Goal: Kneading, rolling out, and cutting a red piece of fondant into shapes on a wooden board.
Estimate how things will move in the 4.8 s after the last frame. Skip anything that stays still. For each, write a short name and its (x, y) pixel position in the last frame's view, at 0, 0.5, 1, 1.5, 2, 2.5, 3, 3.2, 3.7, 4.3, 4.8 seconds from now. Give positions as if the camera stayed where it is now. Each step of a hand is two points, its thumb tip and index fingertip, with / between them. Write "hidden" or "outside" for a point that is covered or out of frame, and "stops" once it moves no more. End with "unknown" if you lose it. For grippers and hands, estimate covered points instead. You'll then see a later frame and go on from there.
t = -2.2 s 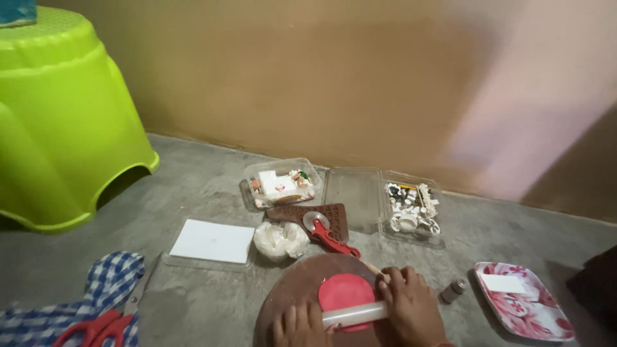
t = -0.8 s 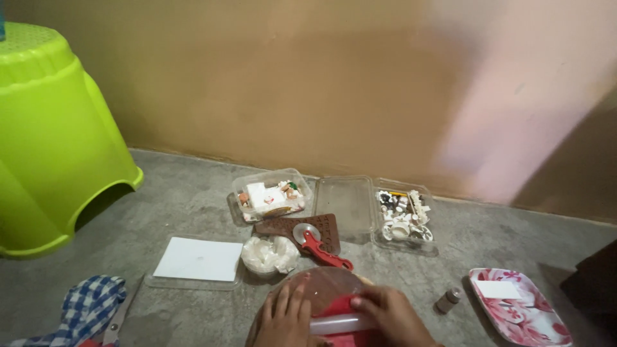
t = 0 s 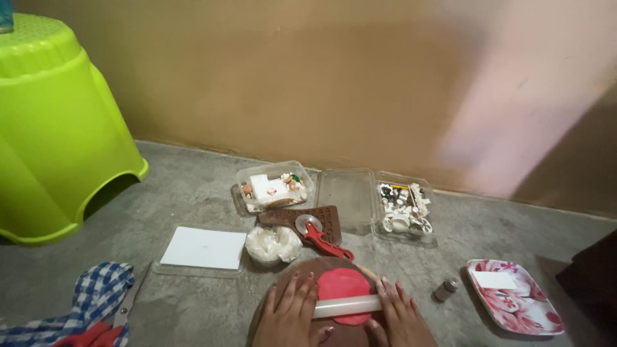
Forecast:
white rolling pin: (345, 307) (353, 333) (347, 291) (347, 287) (353, 308) (342, 294) (333, 295) (339, 307) (340, 306) (312, 279) (314, 258)
red fondant sheet: (344, 295) (347, 296) (349, 299) (351, 294) (352, 311) (354, 302) (343, 293) (342, 289) (348, 289) (351, 282) (355, 273)
left hand: (330, 330)/(311, 284) (309, 343)/(306, 322) (332, 284)/(313, 250) (333, 283)/(313, 247) (312, 307)/(314, 289) (314, 299)/(305, 287) (317, 302)/(308, 280) (318, 304)/(315, 289) (302, 298)/(296, 295) (299, 286)/(288, 290) (325, 283)/(306, 255)
right hand: (369, 320)/(382, 281) (384, 343)/(386, 312) (377, 288)/(381, 267) (376, 280)/(383, 260) (382, 312)/(390, 289) (373, 282)/(369, 269) (349, 281)/(351, 274) (347, 272)/(351, 271) (371, 254)/(373, 260) (346, 285)/(347, 266) (360, 251)/(373, 226)

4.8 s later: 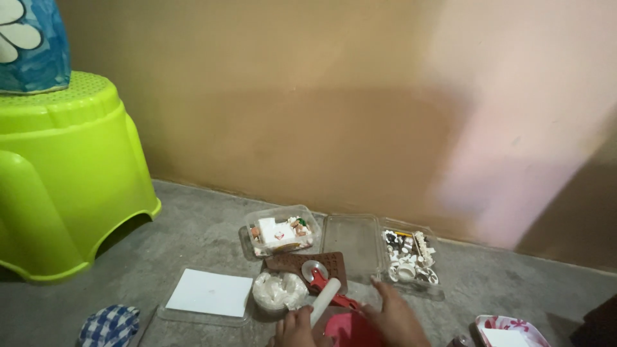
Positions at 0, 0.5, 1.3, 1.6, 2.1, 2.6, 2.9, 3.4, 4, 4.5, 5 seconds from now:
white rolling pin: (316, 311) (333, 306) (326, 294) (333, 294) (338, 290) (337, 290) (338, 289) hidden hidden hidden hidden
clear hinged box of fondant cutters: (410, 257) (409, 258) (425, 300) (427, 308) stops
left hand: (327, 339)/(308, 308) (338, 319)/(316, 295) (334, 299)/(317, 291) (338, 297)/(323, 290) (351, 299)/(335, 287) (356, 298)/(336, 289) (356, 299)/(334, 287) (357, 294)/(337, 286) (365, 270)/(344, 258) (366, 288)/(362, 257) (362, 271)/(340, 264)
right hand: (362, 307)/(375, 280) (398, 307)/(405, 281) (422, 301)/(430, 296) (425, 308)/(430, 287) (425, 314)/(421, 293) (434, 300)/(433, 299) (422, 311)/(424, 309) (425, 320)/(416, 293) (416, 315)/(412, 296) (411, 294)/(431, 278) (416, 278)/(428, 274)

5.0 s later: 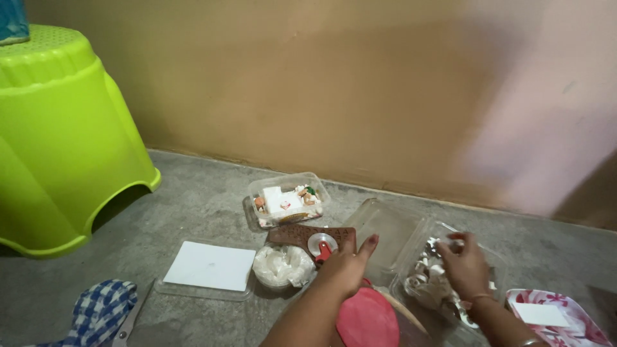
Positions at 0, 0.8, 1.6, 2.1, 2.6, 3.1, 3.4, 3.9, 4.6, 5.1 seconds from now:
white rolling pin: hidden (322, 308) (312, 306) (309, 316) (309, 322) (305, 317) (303, 324) (310, 308) stops
metal heart-shaped cutter: hidden (395, 307) hidden hidden hidden (389, 335) (394, 334) outside outside outside
left hand: (373, 240)/(348, 232) (315, 340)/(312, 305) (309, 346)/(300, 305) outside/(294, 306) outside/(290, 316) outside/(287, 334) outside/(283, 337) (322, 345)/(295, 316) outside/(338, 319) outside/(338, 318)
right hand: (435, 245)/(449, 241) (393, 306)/(392, 299) (355, 312)/(365, 280) (361, 312)/(366, 297) (380, 322)/(381, 297) (394, 337)/(392, 327) (383, 341)/(387, 323) outside/(359, 330) outside/(355, 332) outside/(364, 311)

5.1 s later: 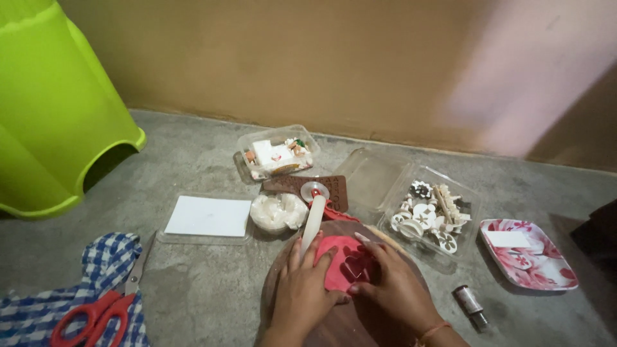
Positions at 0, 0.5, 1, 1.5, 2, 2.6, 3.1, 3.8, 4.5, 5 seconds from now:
left hand: (347, 300)/(335, 245) (346, 299)/(341, 246) (346, 298)/(336, 245) (346, 297)/(344, 246) (347, 297)/(346, 247) (348, 298)/(351, 247) stops
right hand: (352, 288)/(359, 236) (355, 284)/(356, 249) (350, 280)/(358, 250) (353, 280)/(356, 249) (356, 278)/(360, 250) (356, 281)/(360, 251) (360, 280)/(361, 250) (369, 262)/(368, 254) (366, 262)/(364, 254) (370, 258)/(368, 249)

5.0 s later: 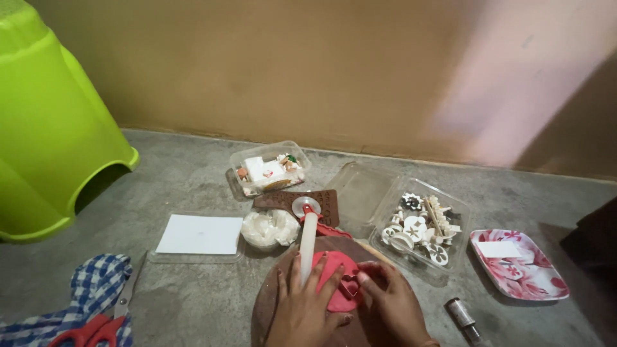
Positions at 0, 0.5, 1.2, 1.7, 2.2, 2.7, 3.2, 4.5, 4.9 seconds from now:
red fondant sheet: (337, 280) (337, 280) (337, 280) (337, 280) (337, 280) (337, 280) (326, 275) (335, 275) (337, 275)
metal heart-shaped cutter: (350, 285) (350, 283) (376, 263) (386, 264) (388, 268) (378, 270) hidden hidden hidden
left hand: (350, 322)/(343, 268) (341, 315)/(315, 253) (343, 319)/(312, 254) (344, 322)/(313, 252) (342, 321)/(313, 251) (342, 322)/(311, 253) (331, 290)/(302, 239) (341, 299)/(321, 247) (338, 306)/(316, 249)
right hand: (360, 278)/(359, 269) (341, 298)/(348, 276) (371, 264)/(371, 251) (381, 265)/(382, 253) (372, 280)/(374, 268) (370, 273)/(376, 254) (339, 261)/(343, 245) (350, 261)/(351, 244) (350, 265)/(354, 245)

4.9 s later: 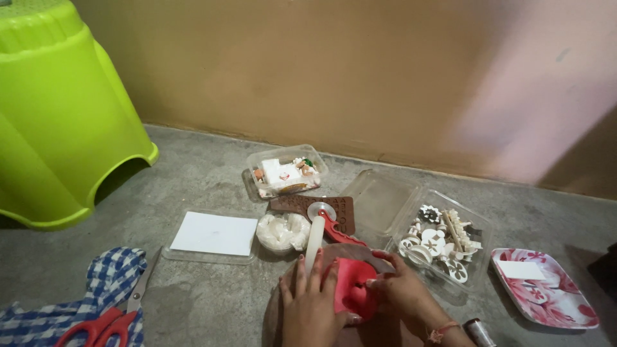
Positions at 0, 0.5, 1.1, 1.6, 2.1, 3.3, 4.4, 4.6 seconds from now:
red fondant sheet: (355, 288) (352, 288) (350, 288) (354, 289) (372, 293) stops
red fondant heart: (359, 294) (359, 290) (352, 292) (345, 288) (350, 283) (473, 243) hidden hidden
left hand: (357, 321)/(334, 260) (359, 294)/(330, 266) (354, 293)/(345, 293) (352, 286)/(340, 284) (345, 279)/(338, 278) (461, 211)/(447, 208) (544, 240)/(540, 261) (518, 227)/(516, 244)
right hand: (369, 279)/(373, 257) (375, 280)/(374, 261) (365, 281)/(369, 256) (373, 279)/(377, 256) (357, 286)/(358, 277) (486, 235)/(466, 235) (572, 293)/(571, 277) (531, 265)/(529, 251)

